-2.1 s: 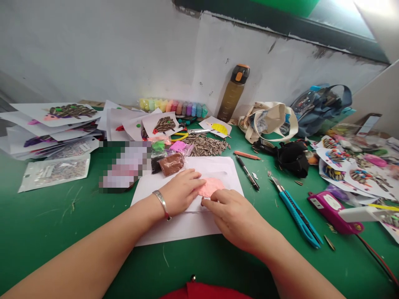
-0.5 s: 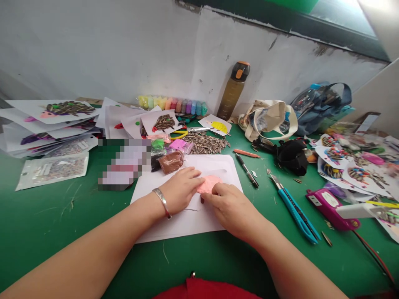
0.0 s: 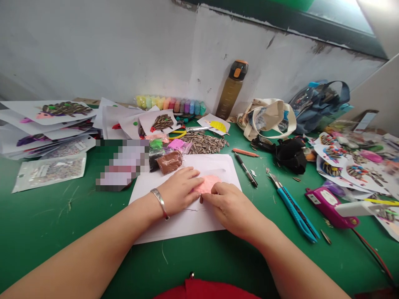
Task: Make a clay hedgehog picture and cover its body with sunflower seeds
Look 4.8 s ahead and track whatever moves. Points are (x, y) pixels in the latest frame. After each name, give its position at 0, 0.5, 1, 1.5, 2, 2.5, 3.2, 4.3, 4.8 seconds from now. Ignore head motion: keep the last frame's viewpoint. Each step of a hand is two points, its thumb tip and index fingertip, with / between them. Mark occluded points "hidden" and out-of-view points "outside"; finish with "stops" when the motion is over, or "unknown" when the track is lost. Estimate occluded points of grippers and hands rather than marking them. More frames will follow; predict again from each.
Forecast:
striped sunflower seed: hidden hidden hidden hidden hidden (217, 187) (216, 193) stops
left hand: (201, 193)/(204, 187) (200, 191)/(204, 188) (192, 176)/(197, 171) (194, 183)/(191, 191) (190, 182)/(193, 187) (196, 184)/(195, 187) (204, 202)/(201, 184) (202, 209)/(203, 184) (203, 209)/(204, 184)
right hand: (212, 201)/(202, 200) (216, 199)/(204, 199) (250, 170)/(242, 171) (230, 152)/(223, 155) (216, 146)/(212, 148) (224, 189)/(218, 187) (219, 196)/(218, 202) stops

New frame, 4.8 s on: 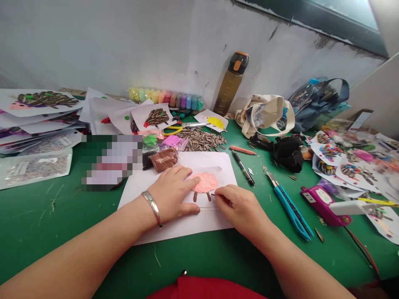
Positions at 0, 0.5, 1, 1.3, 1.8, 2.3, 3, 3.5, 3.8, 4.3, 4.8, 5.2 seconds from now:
striped sunflower seed: (213, 194) (213, 197) (214, 196) (213, 197) (211, 198) (208, 199) (208, 195) (209, 195) (209, 196) (207, 201) (200, 196) (199, 196)
left hand: (198, 209)/(200, 183) (198, 209)/(200, 183) (198, 209)/(200, 183) (198, 209)/(199, 183) (198, 209)/(199, 183) (198, 209)/(199, 183) (198, 209)/(200, 182) (197, 209)/(199, 182) (198, 208)/(200, 182) (199, 205)/(199, 183) (194, 196)/(198, 183) (195, 195)/(198, 180)
right hand: (217, 196)/(214, 202) (220, 197)/(220, 206) (219, 200)/(222, 208) (218, 201)/(221, 209) (217, 202)/(221, 209) (213, 203)/(217, 211) (213, 198)/(216, 207) (214, 200)/(218, 208) (214, 202)/(217, 210) (214, 204)/(218, 213) (205, 198)/(209, 207) (203, 198)/(206, 208)

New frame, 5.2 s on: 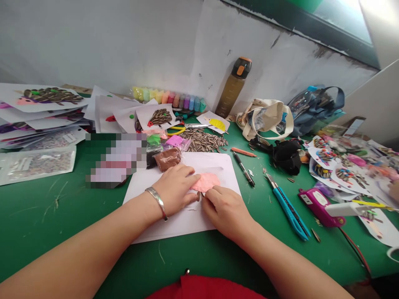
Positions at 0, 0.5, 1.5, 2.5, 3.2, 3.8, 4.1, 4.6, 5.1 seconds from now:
left hand: (198, 194)/(202, 179) (199, 195)/(200, 180) (194, 193)/(198, 183) stops
right hand: (206, 197)/(209, 207) (205, 202)/(208, 210) (198, 203)/(202, 211) (201, 198)/(204, 208) (209, 196)/(213, 208) (205, 197)/(210, 210) (204, 198)/(209, 210) (204, 203)/(207, 212) (206, 197)/(211, 208)

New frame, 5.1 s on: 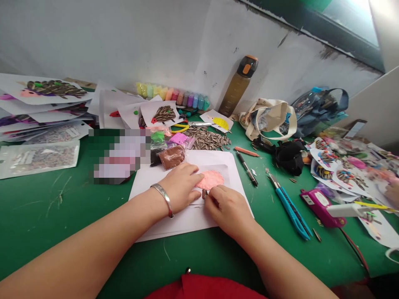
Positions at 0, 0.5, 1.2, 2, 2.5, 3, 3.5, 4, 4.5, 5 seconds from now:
striped sunflower seed: (206, 194) (205, 193) (204, 198) (205, 193) (204, 191) (227, 181) (224, 191) (221, 192) stops
right hand: (210, 195)/(215, 206) (209, 197)/(213, 208) (209, 200)/(213, 210) (209, 196)/(214, 206) (209, 196)/(214, 206) (231, 185)/(232, 194) (230, 193)/(225, 190) (226, 193)/(224, 197) stops

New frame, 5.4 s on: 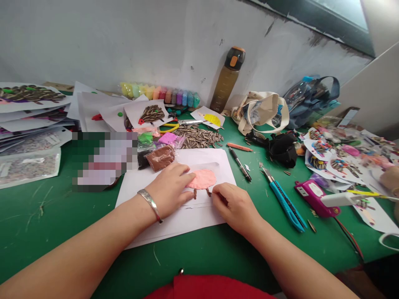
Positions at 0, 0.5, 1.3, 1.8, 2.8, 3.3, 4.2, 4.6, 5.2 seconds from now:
striped sunflower seed: (209, 193) (210, 189) (211, 188) (213, 190) (208, 190) (209, 191) (207, 191) (204, 192) (198, 193)
right hand: (216, 193)/(214, 199) (215, 191)/(214, 197) (217, 190)/(215, 195) (216, 193)/(212, 194) (214, 196)/(210, 200) (216, 196)/(211, 199) (214, 199)/(210, 202) (211, 196)/(206, 199) (206, 197)/(202, 204)

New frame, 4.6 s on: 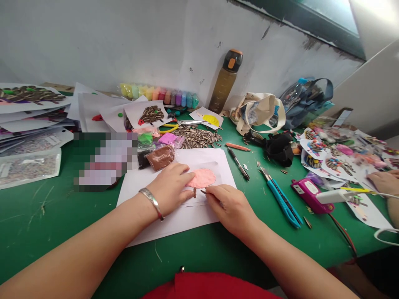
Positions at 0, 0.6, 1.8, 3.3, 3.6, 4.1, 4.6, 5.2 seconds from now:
striped sunflower seed: (203, 191) (198, 191) stops
right hand: (211, 194)/(205, 197) (206, 195)/(202, 202) (203, 194)/(198, 196) (201, 189)/(196, 194) (201, 194)/(195, 198) stops

